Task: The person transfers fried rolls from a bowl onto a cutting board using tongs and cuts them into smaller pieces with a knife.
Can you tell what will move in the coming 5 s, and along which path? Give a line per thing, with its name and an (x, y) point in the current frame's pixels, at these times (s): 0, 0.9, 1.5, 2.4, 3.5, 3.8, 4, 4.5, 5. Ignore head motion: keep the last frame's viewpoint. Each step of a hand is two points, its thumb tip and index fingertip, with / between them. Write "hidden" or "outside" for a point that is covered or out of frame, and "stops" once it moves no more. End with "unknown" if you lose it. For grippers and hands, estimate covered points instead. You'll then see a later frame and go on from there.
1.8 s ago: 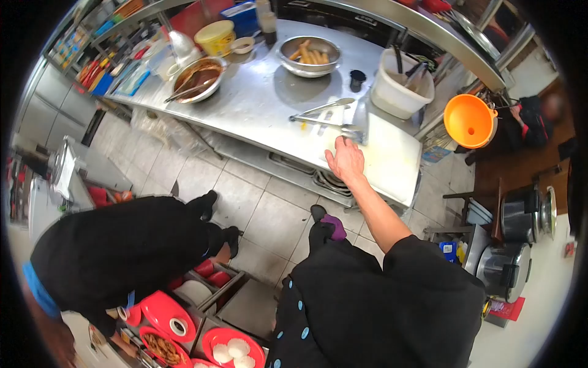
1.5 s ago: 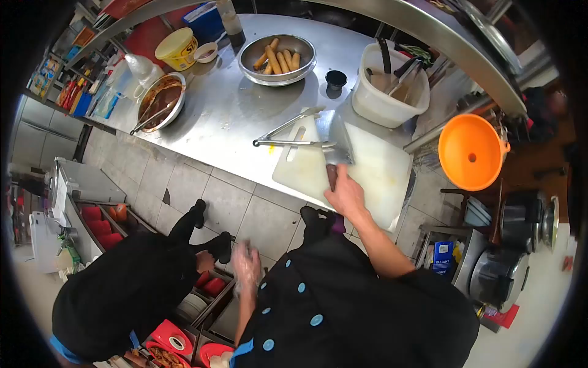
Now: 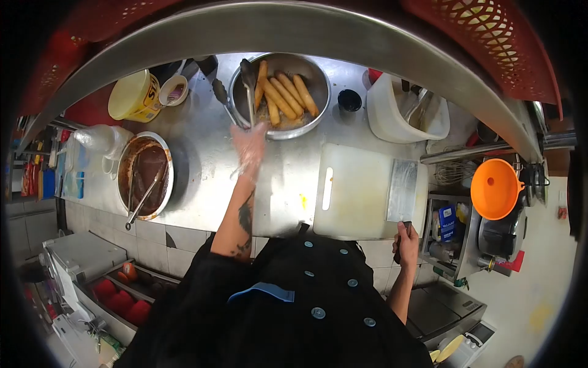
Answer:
steel cleaver: (402, 195) (410, 195) (433, 201) (418, 199) (413, 194) (408, 194) (412, 198) (397, 194) (414, 187)
metal tongs: (239, 103) (262, 149) (374, 179) (362, 207) (356, 206) (357, 206) (354, 206) (319, 197) (315, 201)
steel bowl with strainer: (280, 95) (290, 133) (284, 133) stops
fried roll: hidden (285, 137) (404, 185) (394, 197) (383, 194) (378, 191) (380, 192) (368, 189) (368, 189)
left hand: (260, 124)/(246, 128) (274, 164)/(244, 175) (375, 193)/(364, 179) (360, 227)/(345, 223) (357, 225)/(341, 224) (356, 225)/(340, 222) (355, 228)/(338, 226) (332, 220)/(318, 222) (325, 226)/(316, 223)
right hand: (401, 223)/(400, 233) (407, 218)/(407, 225) (425, 222)/(425, 230) (419, 219)/(420, 216) (414, 212)/(411, 209) (406, 211)/(404, 210) (410, 210)/(407, 208) (397, 209)/(397, 206) (421, 200)/(417, 189)

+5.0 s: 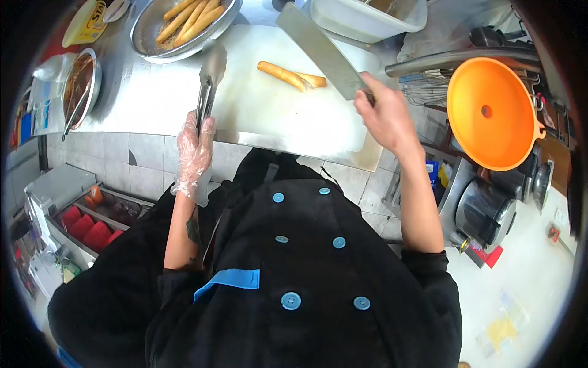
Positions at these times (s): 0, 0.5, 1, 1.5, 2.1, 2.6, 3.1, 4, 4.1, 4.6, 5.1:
steel cleaver: (323, 53) (303, 67) (282, 61) (342, 64) (351, 77) (336, 76) (346, 77) (320, 100) (316, 96) (284, 69) (284, 64)
metal tongs: (209, 87) (234, 59) (243, 48) (250, 58) (238, 70) (238, 70) (243, 63) (227, 76) (230, 77) (236, 88) (248, 92)
fried roll: (283, 75) (283, 75) (283, 75) (283, 75) (283, 75) (283, 75) (283, 75) (283, 75) (283, 75) (268, 70) (273, 70)
left hand: (211, 116)/(208, 115) (244, 88)/(234, 84) (263, 72)/(244, 69) (261, 83)/(226, 74) (314, 104)/(296, 80) (318, 101)/(300, 78) (253, 77)/(238, 68) (216, 100)/(208, 101) (220, 102)/(212, 104) (225, 115)/(219, 115) (236, 120)/(225, 119)
right hand: (356, 94)/(357, 82) (324, 94)/(330, 95) (312, 95)/(311, 86) (358, 95)/(357, 91) (364, 109)/(364, 105) (356, 106)/(357, 105) (362, 110)/(363, 109) (349, 128)/(353, 131) (345, 125)/(349, 129) (311, 100)/(316, 100) (312, 91)/(319, 91)

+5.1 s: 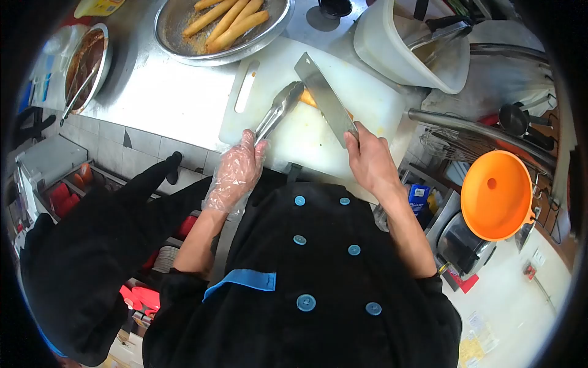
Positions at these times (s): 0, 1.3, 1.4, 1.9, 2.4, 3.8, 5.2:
steel cleaver: (325, 99) (332, 105) (323, 110) (338, 99) (349, 96) (338, 121) (308, 102)
metal tongs: (277, 113) (260, 101) (226, 84) (192, 44) (195, 4) (269, 146) (267, 144)
fried roll: (309, 98) (303, 96) (300, 95) (326, 72) (329, 58) stops
fried roll: hidden hidden hidden hidden outside (340, 143) (311, 127)
left hand: (263, 144)/(249, 138) (249, 139)/(241, 135) (223, 127)/(218, 123) (175, 63)/(154, 58) (174, 20)/(153, 6) (260, 174)/(241, 167) (259, 168)/(247, 165)
right hand: (349, 137)/(353, 134) (351, 142)/(353, 142) (346, 153)/(348, 153) (363, 133)/(365, 134) (373, 130)/(374, 134) (364, 162)/(368, 164) (339, 142)/(345, 144)

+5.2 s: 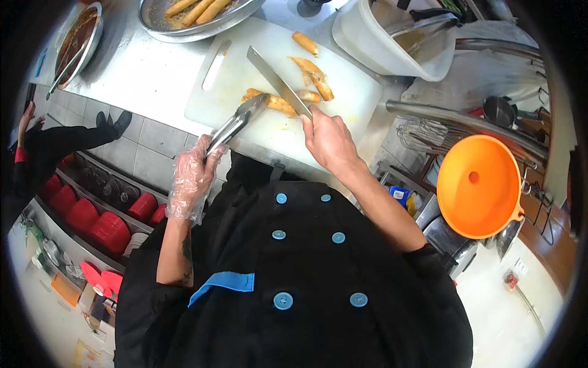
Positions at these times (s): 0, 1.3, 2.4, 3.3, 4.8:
steel cleaver: (278, 83) (280, 101) (256, 70) (277, 70) (311, 105)
metal tongs: (235, 125) (233, 124) (199, 111) (205, 103) (191, 77)
fried roll: (274, 102) (258, 95) (246, 89) (246, 89) (275, 75)
left hand: (223, 148)/(213, 145) (220, 145)/(211, 145) (189, 135)/(188, 135) (197, 128)/(190, 132) (181, 106)/(167, 109)
right hand: (308, 124)/(315, 128) (303, 138)/(310, 141) (280, 112)/(287, 112) (304, 106)/(310, 111) (340, 131)/(347, 133)

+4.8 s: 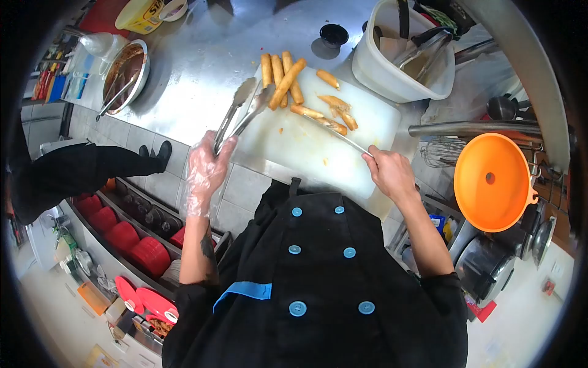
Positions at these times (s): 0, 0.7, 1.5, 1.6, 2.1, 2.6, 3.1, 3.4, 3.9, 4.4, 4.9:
steel cleaver: (340, 136) (337, 142) (349, 136) (349, 138) (369, 140) (344, 153) (350, 139) (348, 146) (359, 146) (348, 144) (337, 139)
metal tongs: (238, 115) (255, 98) (247, 101) (244, 102) (288, 146) (272, 159) (233, 128) (311, 73) (409, 46) (391, 49) (391, 49)
fried roll: (287, 83) (292, 81) (285, 81) (285, 82) (321, 148) (320, 137) (320, 137) (320, 137) (320, 137) (324, 138) (325, 138)
left hand: (231, 138)/(218, 141) (249, 112)/(228, 111) (235, 119)/(218, 116) (231, 122)/(214, 116) (275, 158)/(266, 138) (259, 179)/(242, 166) (237, 160)/(232, 159) (302, 103)/(282, 83) (409, 47)/(400, 31) (305, 145)/(308, 129) (303, 143)/(303, 131)
right hand: (366, 156)/(373, 158) (368, 161)/(376, 162) (377, 162)/(382, 165) (375, 163)/(380, 167) (384, 174)/(386, 175) (367, 184)/(371, 185) (376, 169)/(379, 170) (376, 175)/(376, 176) (380, 181)/(380, 180) (373, 175)/(376, 178) (367, 170)/(369, 171)

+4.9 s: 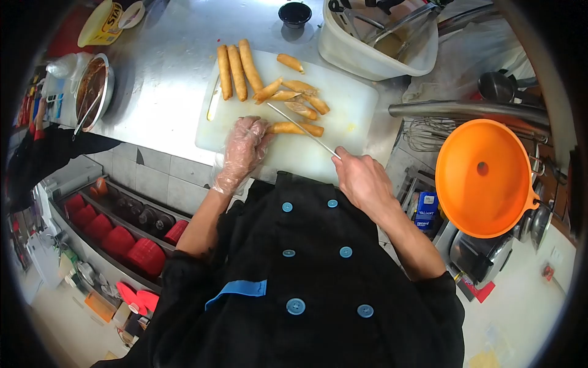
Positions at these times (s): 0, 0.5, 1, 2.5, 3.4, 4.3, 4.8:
steel cleaver: (303, 130) (303, 124) (305, 130) (289, 129) (303, 134) (283, 121) (284, 119)
fried roll: (292, 129) (288, 128) (290, 129) (277, 130) (267, 129) (288, 113) (278, 115)
fried roll: (224, 72) (224, 72) (224, 72) (224, 72) (224, 72) (216, 62) (270, 143)
left hand: (270, 136)/(267, 124) (271, 135)/(267, 122) (272, 137)/(267, 123) (269, 138)/(268, 129) (248, 144)/(235, 129) (221, 75)/(214, 71) (251, 150)/(261, 129)
right hand: (338, 162)/(342, 162) (334, 154)/(339, 158) (329, 154)/(335, 156) (321, 162)/(328, 167) (330, 168)/(336, 170) (318, 157)/(314, 140) (315, 149)/(320, 148)

